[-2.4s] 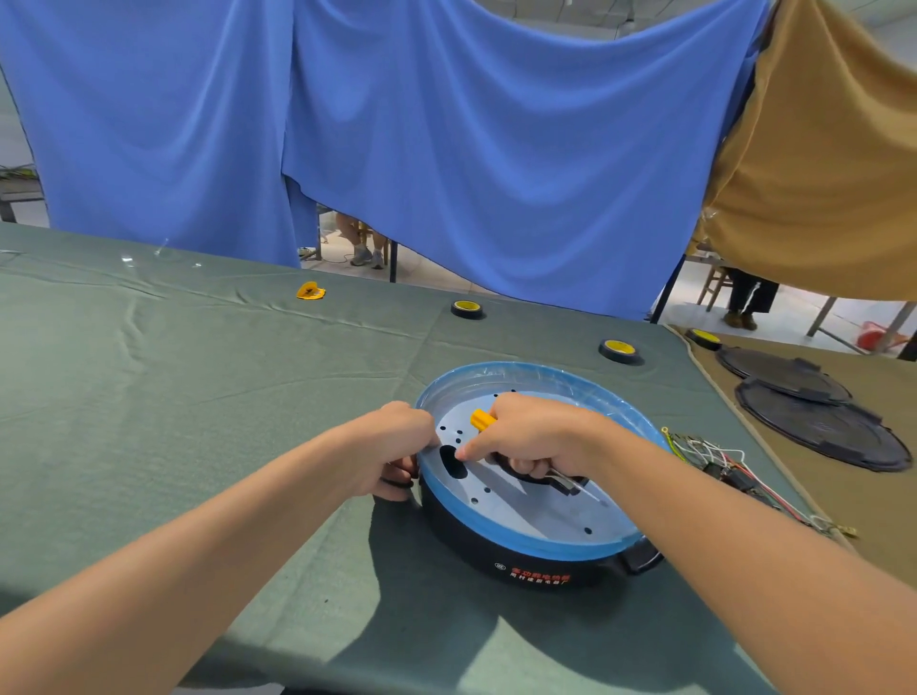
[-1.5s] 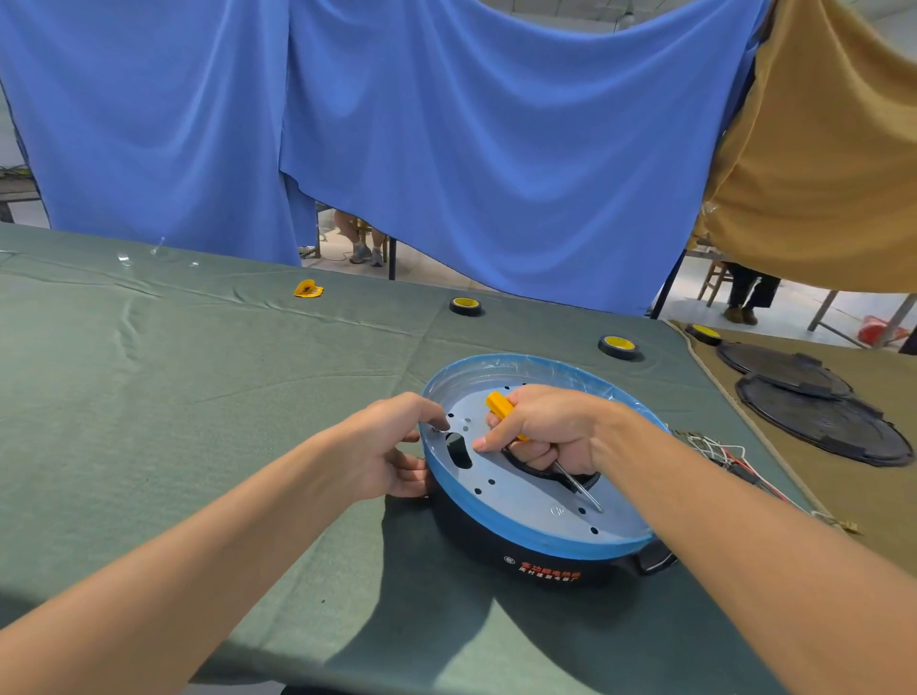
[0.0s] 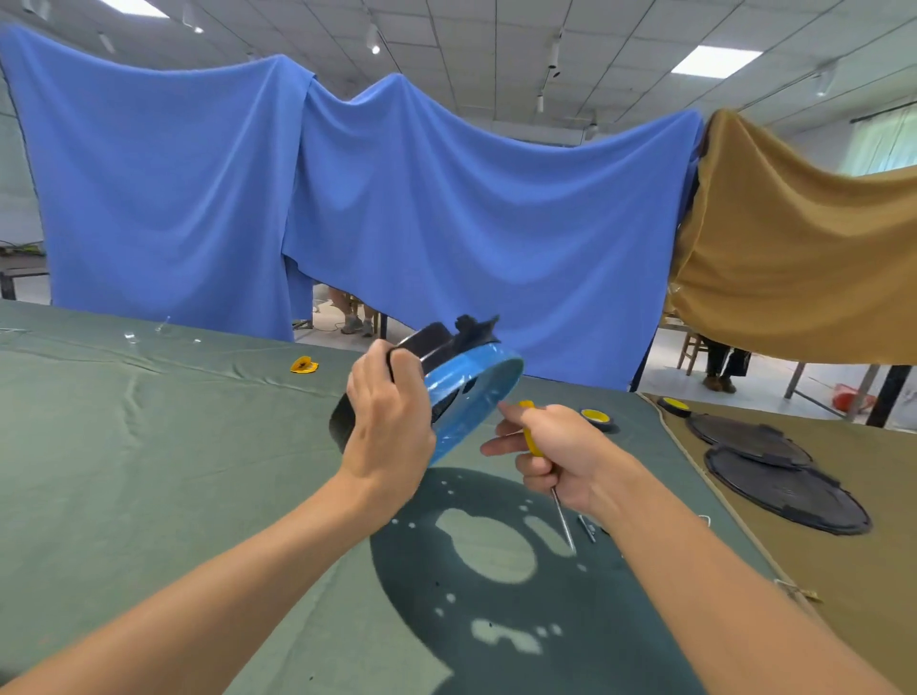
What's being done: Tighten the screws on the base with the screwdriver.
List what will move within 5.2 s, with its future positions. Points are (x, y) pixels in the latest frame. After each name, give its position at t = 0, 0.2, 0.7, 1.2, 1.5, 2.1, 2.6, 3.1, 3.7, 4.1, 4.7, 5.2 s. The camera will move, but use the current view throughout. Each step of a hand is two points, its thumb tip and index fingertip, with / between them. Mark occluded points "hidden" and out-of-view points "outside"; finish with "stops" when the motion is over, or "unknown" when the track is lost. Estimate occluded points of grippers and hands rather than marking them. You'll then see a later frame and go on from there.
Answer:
round blue and black base: (434, 390) (444, 425) (451, 494) (456, 503) (458, 506) (460, 507) (463, 502) (460, 503) (457, 499) (455, 502) (463, 497) (459, 487)
yellow-handled screwdriver: (545, 466) (573, 477) (537, 450) (507, 480) (510, 492) (551, 461) (558, 459) (624, 505) (611, 503) (553, 472) (573, 448) (535, 437)
left hand: (388, 412)/(408, 383) (412, 436)/(440, 431) (464, 513)/(466, 518) (496, 572)/(470, 542) (491, 579)/(466, 548) (481, 549)/(473, 516) (509, 486)/(499, 459) (502, 466)/(496, 437) (426, 421)/(421, 425) (394, 434)/(409, 420) (408, 430)/(403, 419) (421, 445)/(425, 458)
right hand: (500, 407)/(503, 433) (547, 430)/(548, 437) (511, 448)/(522, 465) (476, 496)/(489, 505) (478, 512)/(497, 516) (533, 463)/(550, 477) (534, 458)/(545, 477) (606, 528)/(601, 531) (580, 487)/(599, 509) (543, 466)/(554, 485) (563, 442)/(568, 465) (530, 430)/(539, 445)

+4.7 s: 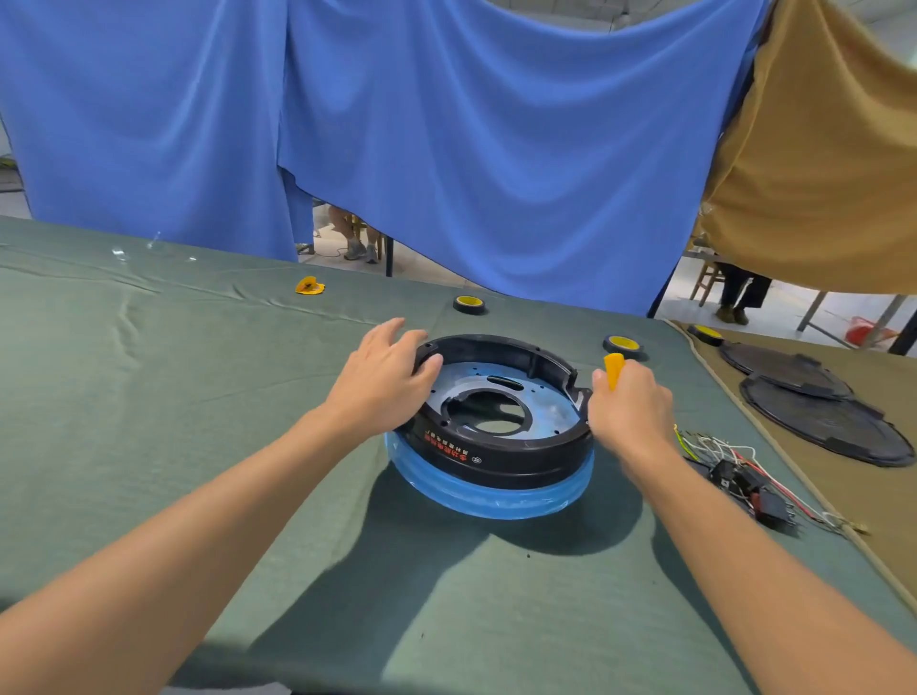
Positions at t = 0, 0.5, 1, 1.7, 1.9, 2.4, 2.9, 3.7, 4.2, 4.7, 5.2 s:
round blue and black base: (491, 424) (487, 414) (482, 417) (484, 416) (479, 418) (480, 416) (478, 416) (495, 414) (511, 415) (509, 407) (509, 399)
yellow-handled screwdriver: (615, 374) (573, 361) (501, 392) (503, 377) (517, 384) (519, 377) (463, 393) (507, 352) (660, 437) (621, 432) (628, 433)
left hand: (432, 353)/(424, 340) (447, 369)/(449, 383) (430, 372)/(442, 381) (432, 374)/(445, 382) (444, 404)/(446, 390) (473, 468)/(455, 418) (480, 495)/(466, 408) (482, 487)/(475, 413) (517, 500)/(507, 419) (501, 493)/(496, 408) (516, 481)/(504, 394)
right hand: (604, 367)/(608, 392) (567, 354)/(576, 370) (469, 409)/(460, 412) (464, 395)/(469, 402) (475, 395)/(498, 409) (486, 383)/(519, 403) (463, 413)/(467, 419) (481, 365)/(507, 377) (644, 448)/(656, 461) (623, 451)/(630, 445) (609, 471)/(626, 462)

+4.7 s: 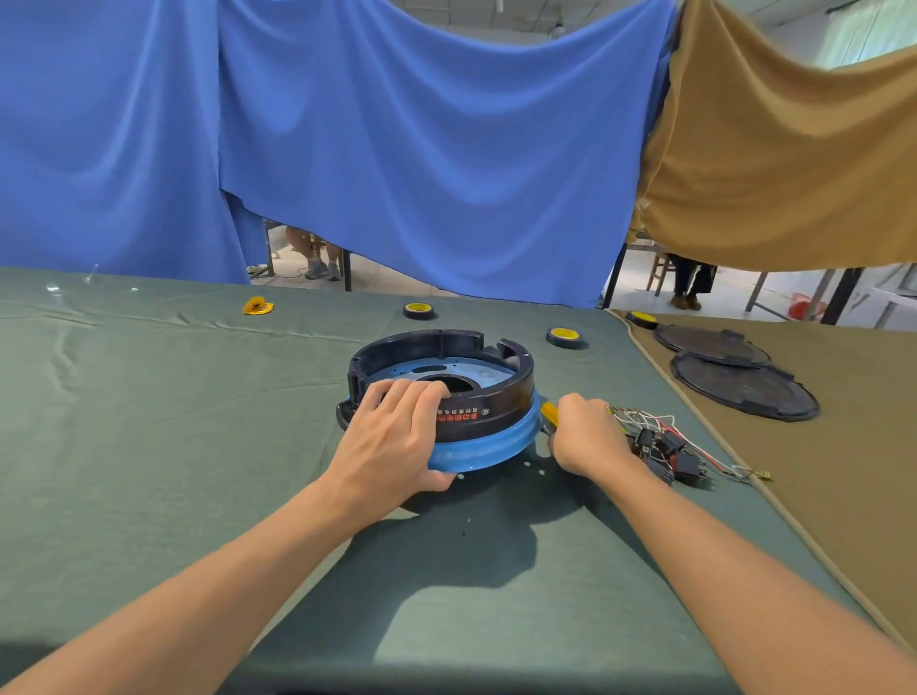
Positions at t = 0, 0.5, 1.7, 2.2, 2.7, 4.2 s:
round blue and black base: (441, 401) (440, 394) (435, 379) (445, 414) (429, 415) (434, 417)
yellow-handled screwdriver: (555, 416) (557, 415) (540, 359) (434, 353) (378, 354) (401, 361)
small metal screw: hidden hidden (482, 362) (401, 383) (359, 380) hidden
left hand: (440, 483)/(428, 403) (452, 469)/(434, 389) (362, 313)/(360, 357) (357, 356)/(370, 424) (352, 363)/(364, 422) (342, 373)/(365, 425)
right hand: (558, 433)/(563, 426) (543, 451)/(558, 442) (494, 369)/(494, 366) (410, 368)/(404, 377) (369, 367)/(367, 377) (358, 387)/(366, 391)

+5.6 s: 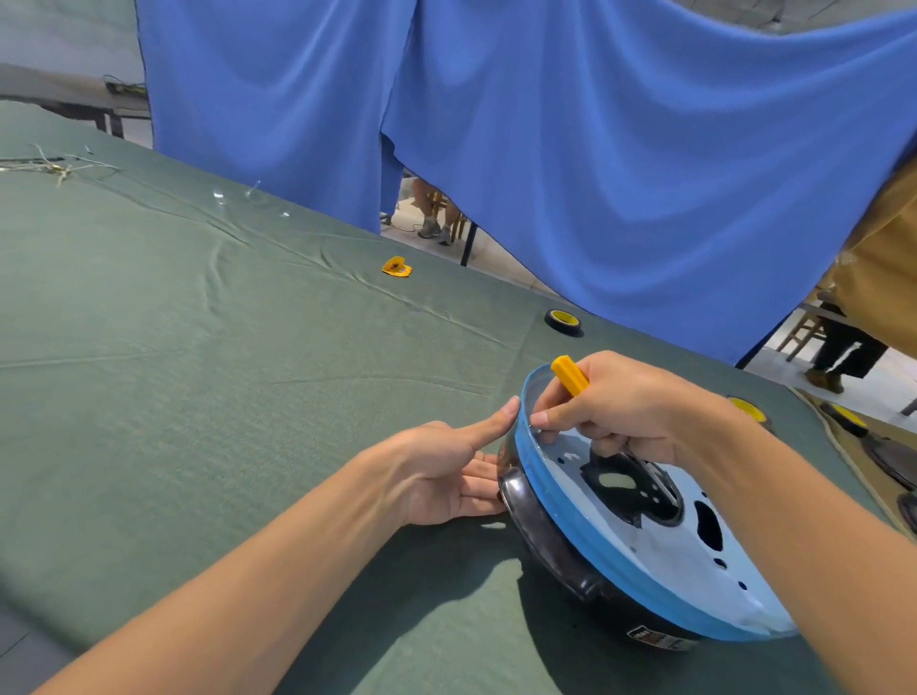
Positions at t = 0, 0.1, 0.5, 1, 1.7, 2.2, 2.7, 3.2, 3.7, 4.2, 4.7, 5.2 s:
yellow-handled screwdriver: (596, 411) (594, 420) (581, 417) (555, 396) (541, 411) (537, 418) (580, 374) (584, 367) (572, 366) (580, 377) (566, 366) (564, 364)
left hand: (529, 408)/(526, 468) (528, 406)/(525, 469) (522, 401)/(524, 473) (526, 407)/(524, 475) (531, 419)/(527, 471) (532, 427)/(531, 480) (527, 392)/(522, 482) (540, 423)/(524, 488) stops
right hand: (531, 426)/(539, 433) (531, 429)/(536, 437) (524, 424)/(529, 432) (514, 418)/(521, 427) (524, 425)/(540, 439) (529, 427)/(535, 438) (551, 387)/(577, 414) (575, 320)/(599, 345) (558, 322)/(584, 339) (574, 378)/(587, 373) (523, 315)/(577, 334) (528, 335)/(557, 329)

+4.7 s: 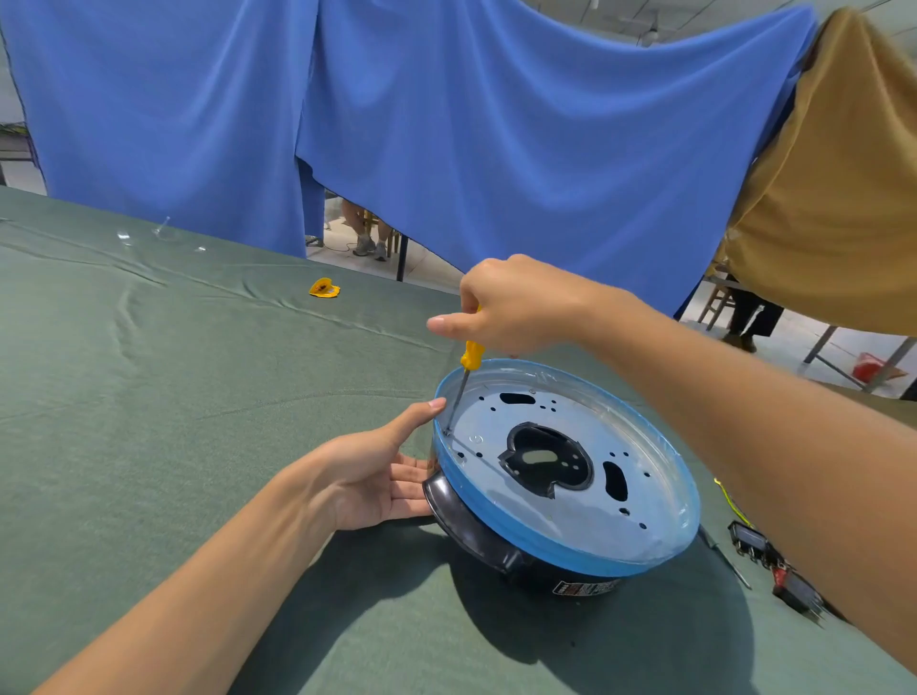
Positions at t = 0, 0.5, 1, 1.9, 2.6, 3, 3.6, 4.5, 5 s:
round blue and black base: (556, 476) (556, 475) (555, 475) (570, 492) (592, 525) (591, 526) (600, 530) stops
yellow-handled screwdriver: (471, 358) (470, 357) (469, 354) (468, 379) (501, 424) (505, 427) (503, 423) stops
left hand: (457, 411)/(454, 471) (457, 412)/(454, 471) (458, 414)/(453, 473) (458, 453)/(437, 509) (481, 508)/(444, 525) (485, 498)/(465, 503) (529, 445)/(505, 411) (512, 427)/(507, 405) (502, 425)/(521, 408)
right hand: (426, 319)/(478, 329) (432, 335)/(462, 326) (464, 334)/(462, 329) (442, 354)/(464, 353) (474, 408)/(492, 399) (459, 393)/(509, 396) (448, 371)/(500, 381) (468, 371)/(503, 367) (480, 388)/(477, 373)

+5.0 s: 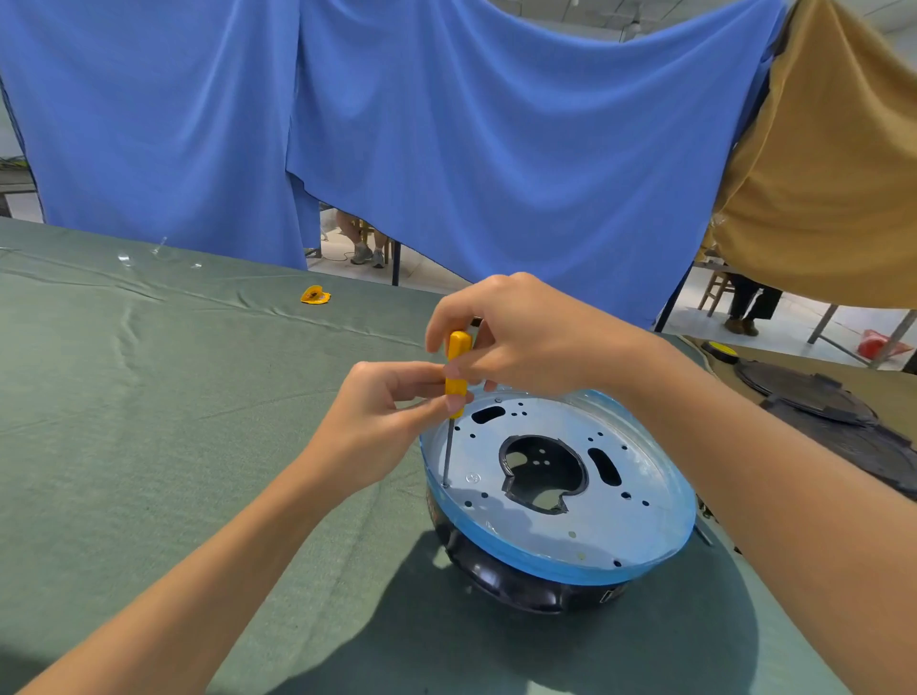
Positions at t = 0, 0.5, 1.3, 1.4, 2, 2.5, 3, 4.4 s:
left hand: (463, 403)/(477, 386) (482, 408)/(484, 386) (483, 420)/(472, 389) (471, 412)/(470, 390) (490, 420)/(470, 392) (476, 412)/(467, 393) (472, 408)/(486, 395) (477, 422)/(466, 409)
right hand: (438, 370)/(435, 356) (429, 354)/(455, 361) (425, 351)/(466, 361) (423, 360)/(454, 359) (430, 345)/(475, 359) (417, 357)/(443, 356) (435, 363)/(450, 358) (429, 357)/(484, 374)

